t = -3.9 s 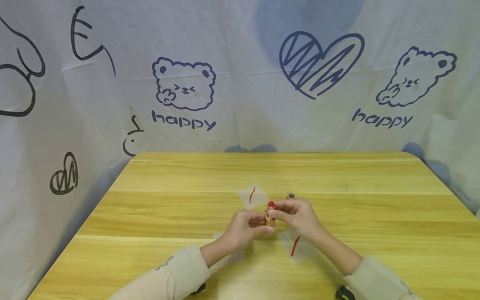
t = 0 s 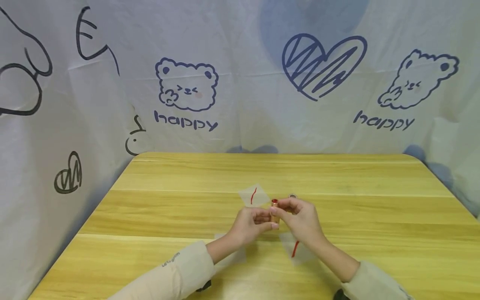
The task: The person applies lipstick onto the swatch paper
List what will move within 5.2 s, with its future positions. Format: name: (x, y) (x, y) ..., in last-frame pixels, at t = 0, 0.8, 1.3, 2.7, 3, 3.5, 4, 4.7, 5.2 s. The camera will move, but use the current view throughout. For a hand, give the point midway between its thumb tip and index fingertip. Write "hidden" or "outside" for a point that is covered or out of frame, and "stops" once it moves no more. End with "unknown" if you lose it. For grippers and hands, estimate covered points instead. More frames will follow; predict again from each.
right hand: (269, 205) (268, 205) (270, 202) (269, 206) (274, 197) (291, 186) (290, 194) (287, 199) (286, 202)

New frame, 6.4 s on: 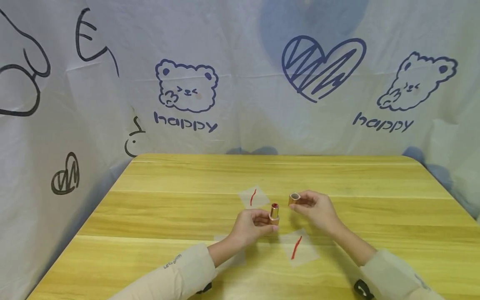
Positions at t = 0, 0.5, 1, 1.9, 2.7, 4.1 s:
gold lipstick cap: (294, 199) (289, 201) (289, 207) (281, 201) (280, 207) (276, 210)
right hand: (287, 201) (282, 202) (281, 204) (275, 197) (273, 206) (268, 206)

